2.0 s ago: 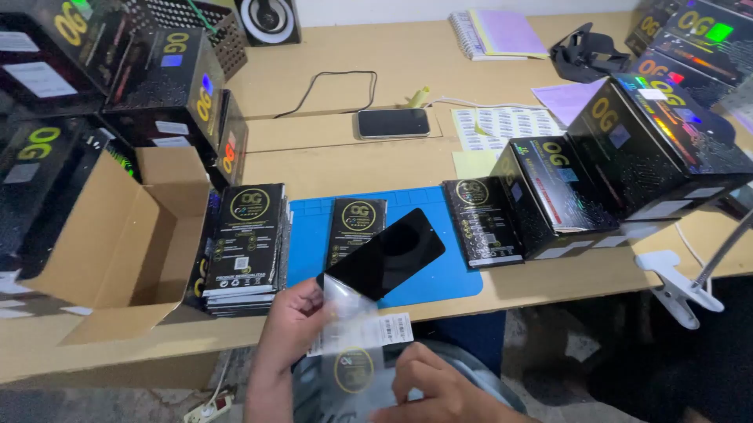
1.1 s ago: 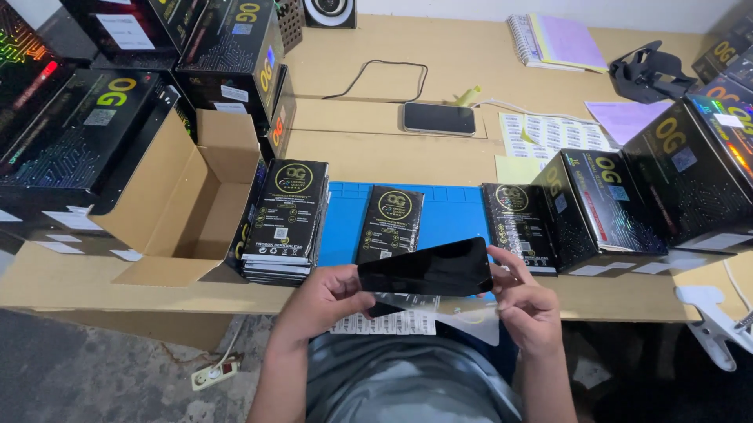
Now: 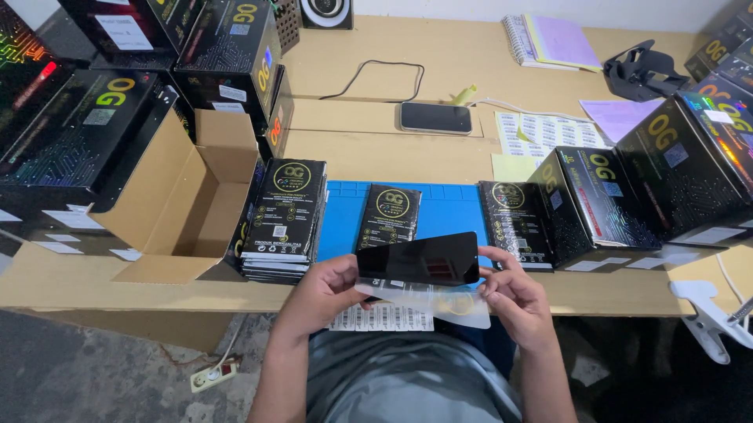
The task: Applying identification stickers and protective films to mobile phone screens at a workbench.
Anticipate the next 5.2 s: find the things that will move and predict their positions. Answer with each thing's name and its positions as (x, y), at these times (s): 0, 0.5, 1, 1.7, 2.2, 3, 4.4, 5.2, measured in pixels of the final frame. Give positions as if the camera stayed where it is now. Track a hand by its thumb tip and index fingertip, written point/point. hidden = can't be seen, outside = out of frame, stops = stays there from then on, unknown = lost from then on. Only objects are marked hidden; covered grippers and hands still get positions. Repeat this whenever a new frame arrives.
black phone screen with orange flex cable: (418, 263) (416, 260) (419, 263) (422, 263) (425, 264) (425, 270) (423, 286) (430, 302)
clear protective film with gold logo: (424, 301) (429, 299) (426, 311) (429, 298) (431, 296) (426, 270) (423, 286) (430, 280)
left hand: (373, 290)/(356, 292) (374, 290)/(355, 291) (373, 290)/(351, 293) (374, 284)/(384, 267) (377, 285)/(372, 290) (376, 292)/(380, 264) (367, 271)/(378, 282) (372, 282)/(379, 292)
right hand: (488, 294)/(483, 298) (493, 288)/(489, 295) (496, 304)/(492, 310) (494, 297)/(492, 302) (496, 295)/(493, 299) (498, 284)/(498, 268) (490, 290)/(486, 291) (502, 277)/(497, 278)

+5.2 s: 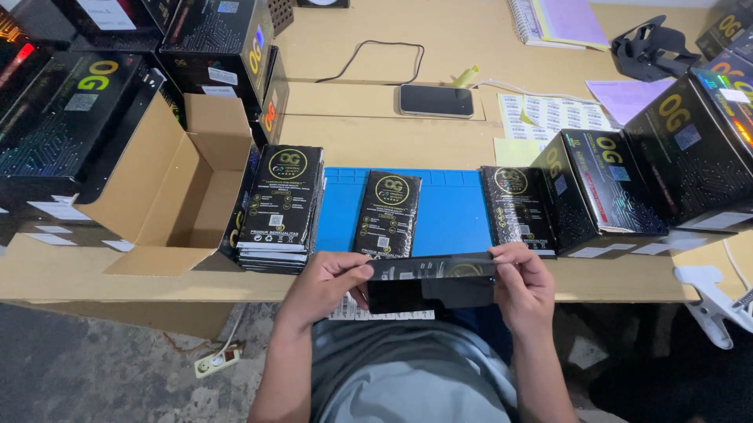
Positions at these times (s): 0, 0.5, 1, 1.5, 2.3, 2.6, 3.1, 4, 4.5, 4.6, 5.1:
black phone screen with orange flex cable: (431, 290) (429, 287) (427, 280) (418, 264) (413, 227) (415, 230) (411, 232) (452, 222) (463, 232) (462, 233) (456, 228)
clear protective film with gold logo: (431, 268) (429, 267) (434, 278) (418, 264) (413, 227) (415, 230) (411, 232) (452, 222) (463, 232) (462, 233) (456, 228)
left hand: (371, 271)/(378, 281) (374, 276)/(383, 279) (373, 272)/(383, 283) (367, 264)/(375, 274) (367, 260)/(373, 257) (367, 262)/(374, 258) (361, 263)/(372, 257) (426, 285)/(428, 276) (429, 292)/(427, 284) (429, 291)/(426, 286) (427, 290)/(422, 289)
right hand: (504, 264)/(499, 265) (504, 243)/(501, 250) (517, 285)/(511, 290) (519, 263)/(514, 264) (383, 318)/(368, 254) (385, 313)/(372, 252) (482, 237)/(483, 188) (450, 260)/(442, 251) (459, 256)/(442, 256) (465, 250)/(439, 250) (470, 246)/(435, 242)

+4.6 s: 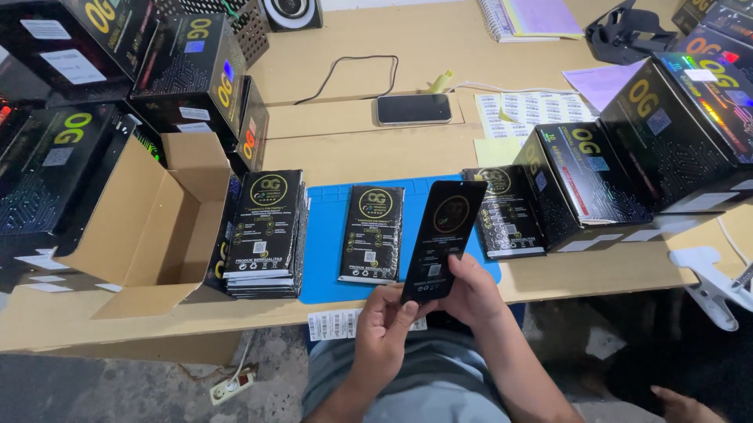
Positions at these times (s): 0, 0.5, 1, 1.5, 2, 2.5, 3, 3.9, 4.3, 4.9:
black phone screen with orange flex cable: (444, 242) (437, 238) (429, 248) (438, 249) (428, 243) (428, 244) (429, 246) (432, 243) (401, 239) (319, 235)
clear protective film with gold logo: (444, 242) (437, 238) (429, 248) (438, 249) (428, 243) (428, 244) (429, 246) (432, 243) hidden hidden
left hand: (414, 305)/(412, 299) (412, 304)/(408, 303) (408, 293)/(394, 251) (423, 276)/(422, 276) (387, 261)/(406, 251) (401, 267)/(406, 246) (399, 270)/(407, 247) (411, 294)/(393, 246) (410, 296)/(396, 242) (337, 295)/(330, 249)
right hand: (450, 258)/(425, 261) (454, 254)/(420, 253) (438, 277)/(421, 269) (441, 278)/(427, 269) (434, 275)/(420, 262) (433, 273)/(420, 259) (435, 275)/(421, 262) (439, 273)/(426, 261) (416, 295)/(410, 251) (459, 343)/(426, 306)

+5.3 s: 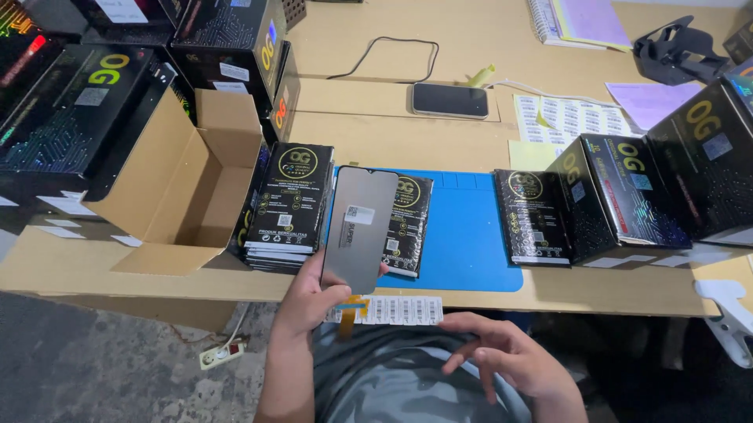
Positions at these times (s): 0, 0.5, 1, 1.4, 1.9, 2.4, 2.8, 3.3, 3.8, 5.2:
black phone screen with orange flex cable: (358, 230) (361, 237) (363, 237) (368, 243) (367, 241) (369, 241) (369, 241) (370, 250) (369, 252) (546, 225)
small white barcode sticker: (438, 310) (439, 311) (444, 316) (436, 261) (388, 215) (388, 214) (383, 212) (385, 221) (372, 215) hidden
left hand: (354, 291)/(367, 242) (351, 293)/(368, 249) (354, 294)/(362, 273) (362, 297)/(376, 256) (356, 298)/(377, 252) (354, 298)/(378, 243) (360, 287)/(375, 243) (353, 301)/(371, 258) (366, 315)/(381, 264) (400, 284)/(423, 232)
right hand: (470, 351)/(442, 324) (467, 341)/(442, 318) (493, 361)/(453, 326) (443, 275)/(458, 268) (386, 217)/(408, 230) (385, 214)/(406, 228) (377, 216)/(421, 223) (383, 229)/(425, 155) (431, 419)/(398, 387) (528, 253)/(534, 231)

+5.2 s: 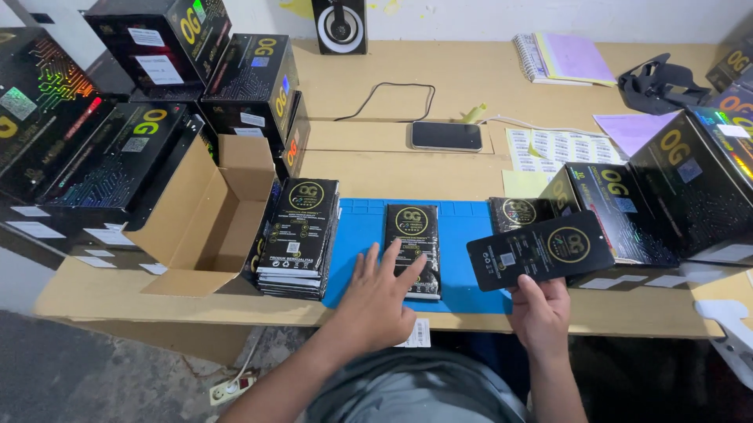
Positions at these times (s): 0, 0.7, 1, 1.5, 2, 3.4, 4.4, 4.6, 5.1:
black phone screen with orange flex cable: (540, 250) (531, 257) (525, 256) (533, 261) (538, 263) (551, 264) (544, 282) (553, 282) hidden
clear protective film with gold logo: (540, 250) (531, 257) (525, 256) (533, 261) (538, 263) (551, 264) (544, 282) (553, 282) hidden
black OG bubble pouch: (412, 250) (429, 272) (421, 275) (428, 284) (425, 285) (469, 282) (487, 295) (493, 299) (497, 301)
left hand: (402, 308)/(422, 258) (435, 324)/(403, 328) (425, 315)/(410, 267) (417, 320)/(419, 250) (400, 307)/(414, 257) (435, 328)/(447, 256) (465, 347)/(466, 261) (472, 348)/(469, 264) (482, 347)/(474, 263)
right hand: (525, 277)/(529, 256) (519, 283)/(520, 262) (517, 283)/(516, 263) (522, 290)/(530, 258) (535, 289)/(538, 260) (520, 294)/(533, 260) (552, 311)/(523, 261) (563, 311)/(540, 249) (567, 326)/(527, 268)

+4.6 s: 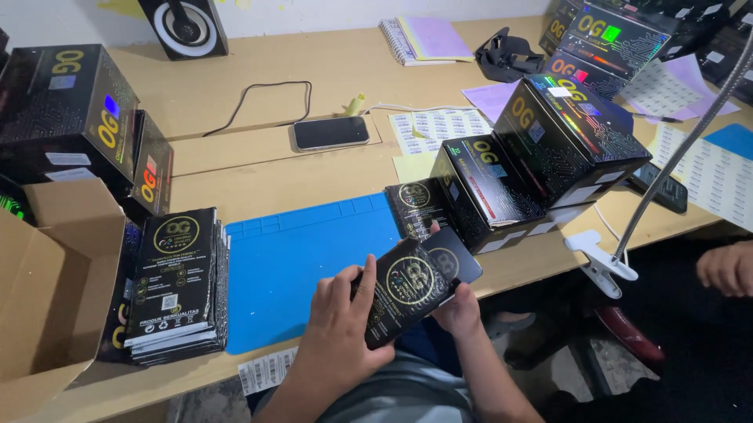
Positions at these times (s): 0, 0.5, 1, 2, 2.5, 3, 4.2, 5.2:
black OG bubble pouch: (398, 293) (398, 296) (340, 276) (379, 253) stops
black OG bubble pouch: (174, 273) (174, 273) (174, 273) (174, 273) (171, 296) (257, 317) (329, 308) (314, 291)
left hand: (394, 342)/(372, 261) (401, 339)/(374, 260) (395, 321)/(309, 240) (187, 360)/(159, 315) (186, 369)/(166, 347) (205, 368)/(201, 369) (297, 343)/(276, 278) (270, 325)/(271, 277)
right hand: (463, 284)/(434, 228) (468, 296)/(427, 249) (387, 335)/(402, 278) (444, 278)/(443, 247) (443, 267)/(442, 236) (407, 286)/(395, 262) (374, 309)/(368, 319) (461, 249)/(462, 228)

